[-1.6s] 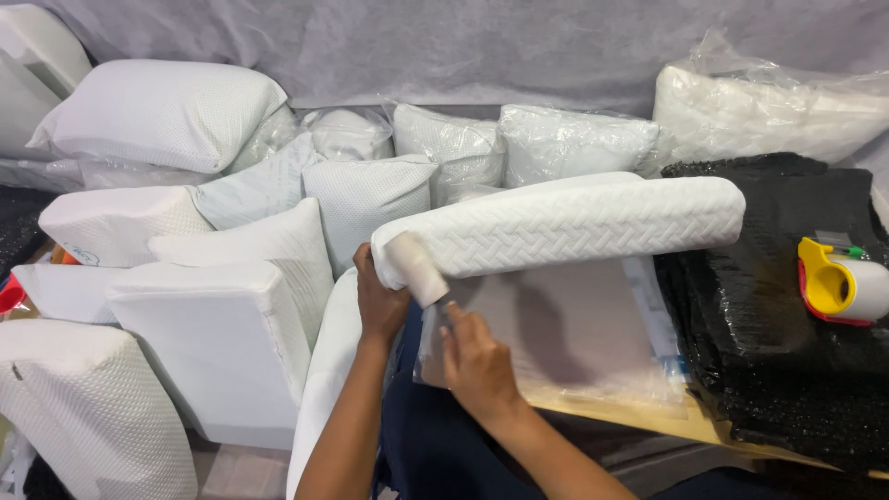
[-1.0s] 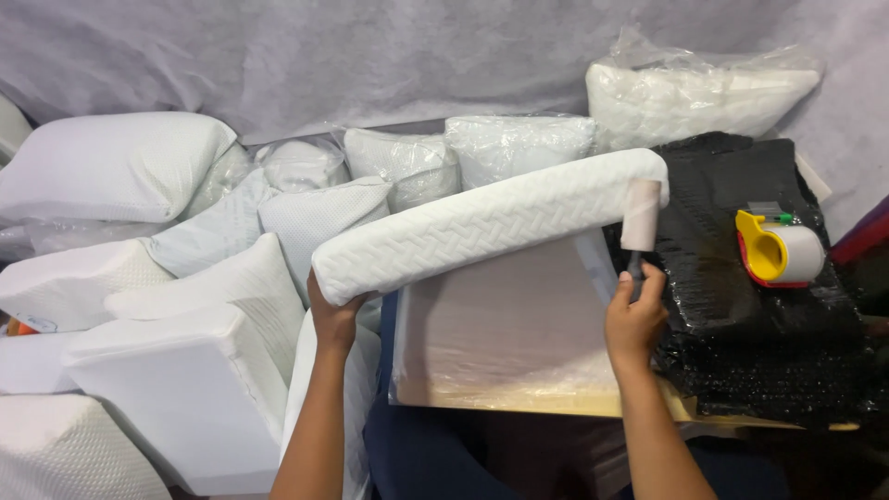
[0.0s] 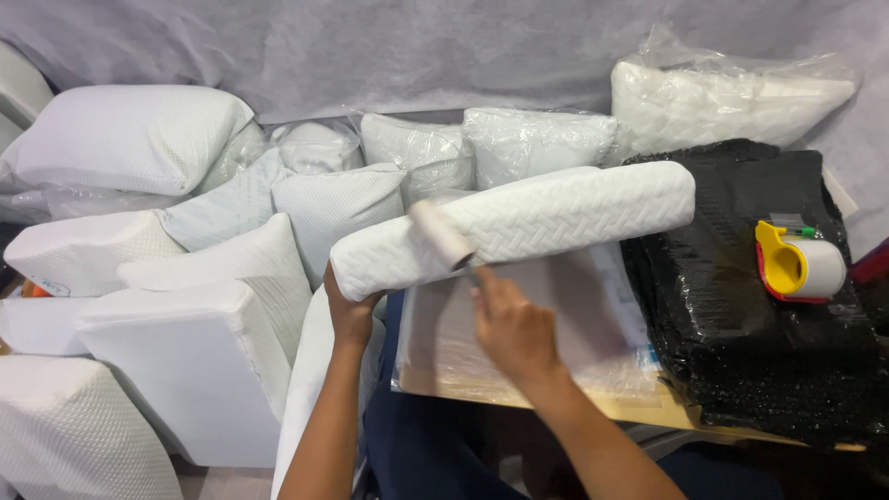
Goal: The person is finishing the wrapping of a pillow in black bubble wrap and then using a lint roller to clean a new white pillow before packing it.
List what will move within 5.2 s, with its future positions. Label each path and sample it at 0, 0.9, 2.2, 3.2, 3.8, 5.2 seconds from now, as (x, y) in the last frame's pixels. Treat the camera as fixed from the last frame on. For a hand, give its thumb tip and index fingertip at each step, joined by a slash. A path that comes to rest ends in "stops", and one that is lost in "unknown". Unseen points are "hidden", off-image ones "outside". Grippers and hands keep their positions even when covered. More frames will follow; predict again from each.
white quilted contour pillow: (514, 225) (507, 228) (514, 251) (430, 274) (456, 252) (512, 275)
lint roller with gray handle: (451, 244) (398, 311) (576, 278) (544, 210) (640, 290) (574, 330)
left hand: (398, 278)/(351, 243) (378, 291)/(331, 253) (392, 350)/(346, 278) (385, 385)/(398, 358) (321, 346)/(395, 301) (403, 371)/(454, 323)
right hand: (483, 291)/(483, 265) (441, 349)/(436, 325) (544, 320)/(561, 305) (543, 260)/(548, 247) (608, 334)/(625, 325) (568, 399)/(577, 385)

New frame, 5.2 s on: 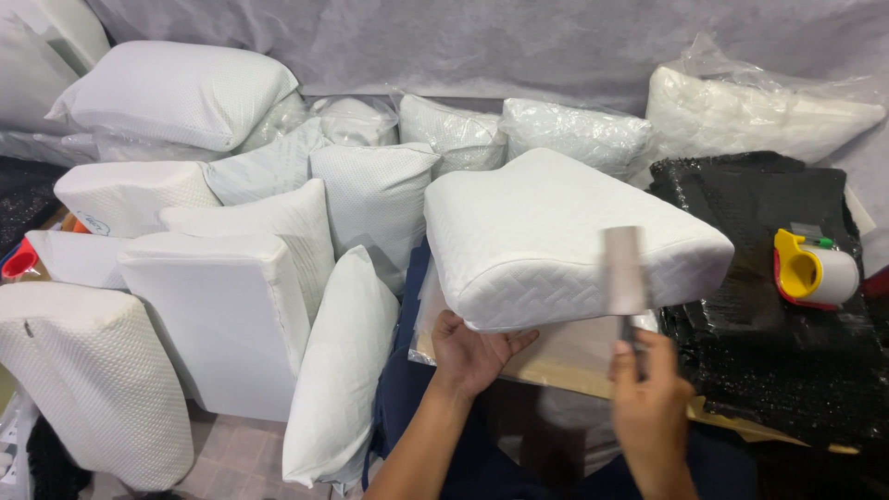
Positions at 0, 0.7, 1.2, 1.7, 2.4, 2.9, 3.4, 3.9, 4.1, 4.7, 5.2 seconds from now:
white quilted contour pillow: (567, 239) (565, 243) (580, 244) (581, 239) (529, 277) (498, 267) (393, 228) (408, 218) (461, 255) (485, 262) (482, 252)
lint roller with gray handle: (625, 287) (730, 293) (554, 323) (523, 350) (659, 272) (619, 218) (601, 245) (590, 246) (576, 263) (554, 274) (507, 289)
left hand: (462, 315)/(505, 282) (472, 319)/(508, 289) (473, 320)/(508, 289) (467, 310)/(503, 285) (412, 346)/(404, 324) (545, 355)/(501, 295) (338, 265)/(293, 239) (290, 264)/(300, 247) (339, 263)/(353, 262) (357, 286)/(359, 285) (357, 299)/(360, 291)
right hand: (615, 348)/(623, 338) (699, 350)/(713, 345) (578, 374)/(588, 349) (557, 372)/(568, 357) (638, 302)/(635, 299) (568, 260)/(586, 269) (564, 272)/(576, 276) (585, 282)/(577, 273) (579, 302)/(582, 295) (583, 300)/(575, 281) (532, 321)/(524, 299)

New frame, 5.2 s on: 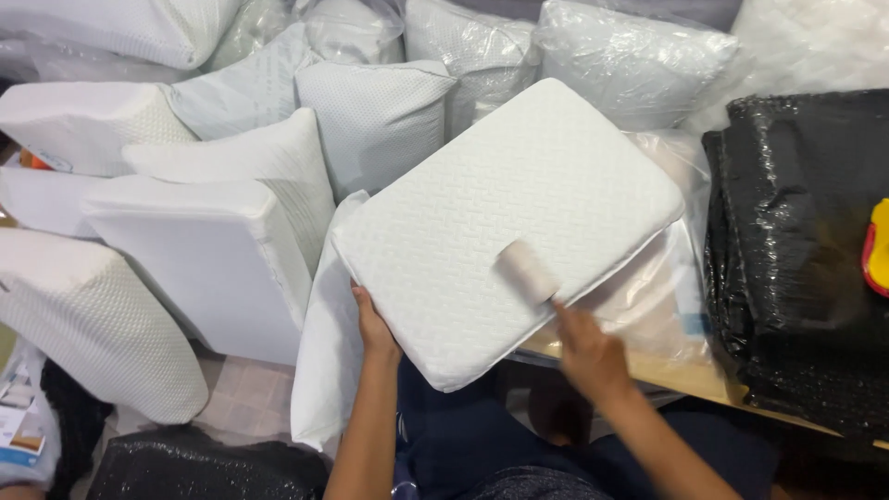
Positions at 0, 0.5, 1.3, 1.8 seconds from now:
lint roller with gray handle: (536, 281) (558, 251) (427, 307) (589, 171)
right hand: (565, 321)/(557, 295) (590, 288)/(582, 269) (477, 328)/(458, 315) (597, 210)/(604, 201)

